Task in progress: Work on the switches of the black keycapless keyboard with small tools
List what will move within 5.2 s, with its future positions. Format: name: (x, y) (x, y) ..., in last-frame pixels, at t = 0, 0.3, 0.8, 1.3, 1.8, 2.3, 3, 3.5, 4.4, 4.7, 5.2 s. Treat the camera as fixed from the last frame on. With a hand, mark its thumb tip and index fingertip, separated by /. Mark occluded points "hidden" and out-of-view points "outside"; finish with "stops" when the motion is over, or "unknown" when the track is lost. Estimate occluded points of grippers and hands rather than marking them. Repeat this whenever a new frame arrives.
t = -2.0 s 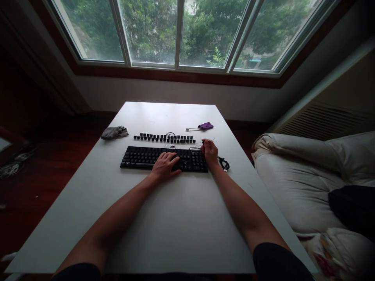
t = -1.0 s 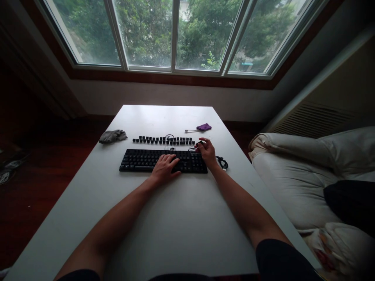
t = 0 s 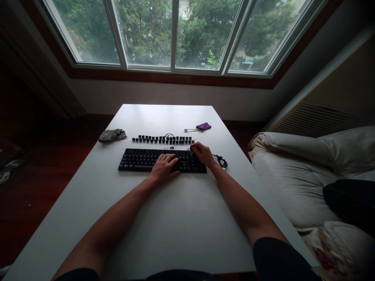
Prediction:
wire keycap puller: (192, 148) (192, 149) (193, 148) (194, 149) (199, 146) (187, 153) (184, 154) stops
left hand: (179, 171)/(179, 160) (179, 171)/(179, 159) (179, 172)/(179, 160) (178, 171)/(179, 160) (178, 171)/(179, 160) (177, 165)/(176, 157) stops
right hand: (193, 148)/(192, 147) (193, 151)/(192, 150) (192, 149)/(192, 148) (191, 149)/(191, 149) (195, 146)/(196, 147) (183, 156)/(183, 154) (182, 158)/(181, 156) (181, 159)/(180, 156) (182, 156)/(183, 156) stops

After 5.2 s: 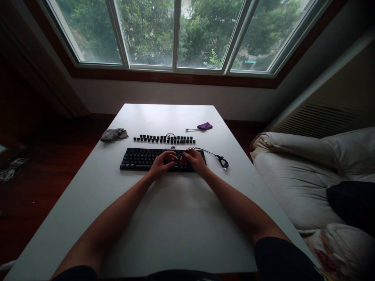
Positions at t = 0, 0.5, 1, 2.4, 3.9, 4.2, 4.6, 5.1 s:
wire keycap puller: (183, 154) (184, 154) (185, 154) (187, 150) (202, 136) (201, 138) (201, 138) (204, 136)
left hand: (175, 163)/(176, 154) (176, 164)/(177, 154) (177, 167)/(180, 162) (176, 162)/(175, 159) (175, 166)/(178, 162) stops
right hand: (184, 154)/(186, 153) (184, 153)/(186, 153) (183, 155)/(185, 155) (187, 155)/(186, 151) (199, 139)/(201, 140) (198, 141)/(200, 142) (198, 141)/(200, 142) (202, 135)/(200, 138)

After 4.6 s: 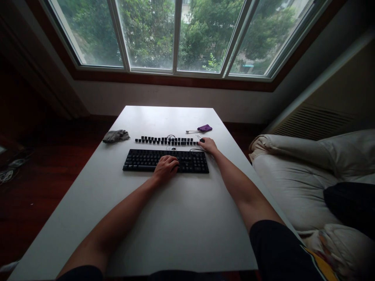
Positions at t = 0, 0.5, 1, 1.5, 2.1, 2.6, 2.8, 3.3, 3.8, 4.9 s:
wire keycap puller: (202, 140) (204, 137) (202, 140) (197, 144) (199, 147) (203, 148) (201, 146) (199, 147) (202, 144) (204, 144)
right hand: (198, 143)/(201, 143) (203, 137)/(201, 139) (200, 142)/(200, 140) (198, 145)/(197, 143) (199, 153)/(198, 150) (199, 153)/(198, 151) (196, 152)/(197, 152) (196, 153)/(196, 153) (197, 149)/(197, 150) (198, 148)/(198, 150)

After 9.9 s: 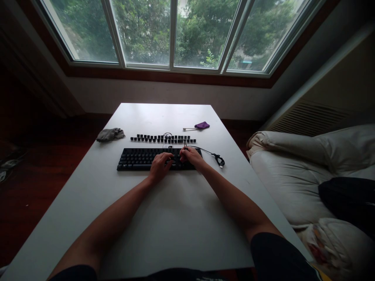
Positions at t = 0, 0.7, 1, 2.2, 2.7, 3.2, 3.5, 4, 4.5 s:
wire keycap puller: (185, 148) (178, 151) (180, 148) (201, 135) (205, 135) (199, 140) (198, 143) (199, 143) (198, 146)
left hand: (172, 161)/(174, 157) (174, 161)/(173, 158) (173, 161)/(173, 156) (176, 168)/(180, 159) (177, 170)/(179, 164) (177, 170)/(177, 166) stops
right hand: (181, 151)/(181, 154) (175, 159)/(175, 159) (177, 156)/(178, 157) (199, 140)/(201, 141) (205, 132)/(201, 136) (198, 144)/(196, 145) (197, 148)/(195, 148) (197, 147)/(196, 148) (197, 153)/(195, 152)

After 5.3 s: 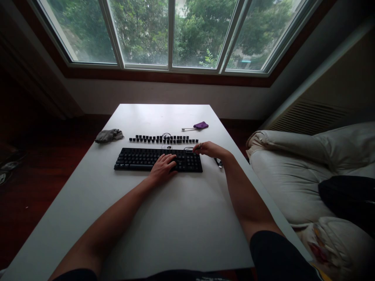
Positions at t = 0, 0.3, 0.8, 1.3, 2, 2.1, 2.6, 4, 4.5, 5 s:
wire keycap puller: (198, 147) (198, 147) (201, 142) (191, 144) (180, 150) (180, 150) (180, 151) (180, 151) (180, 152) (182, 148)
left hand: (176, 172)/(176, 167) (177, 172)/(177, 167) (176, 172)/(176, 167) (176, 168)/(176, 163) (174, 164)/(174, 162) (174, 165)/(174, 162) (173, 164)/(174, 161) (175, 168)/(178, 164) (176, 168)/(178, 164) (170, 160)/(171, 156)
right hand: (196, 152)/(193, 152) (196, 153)/(193, 152) (197, 147)/(194, 148) (186, 150)/(184, 150) (176, 156)/(176, 155) (176, 156)/(176, 155) (175, 153)/(177, 154) (175, 156)/(178, 158) (175, 156)/(178, 159) (179, 152)/(180, 152)

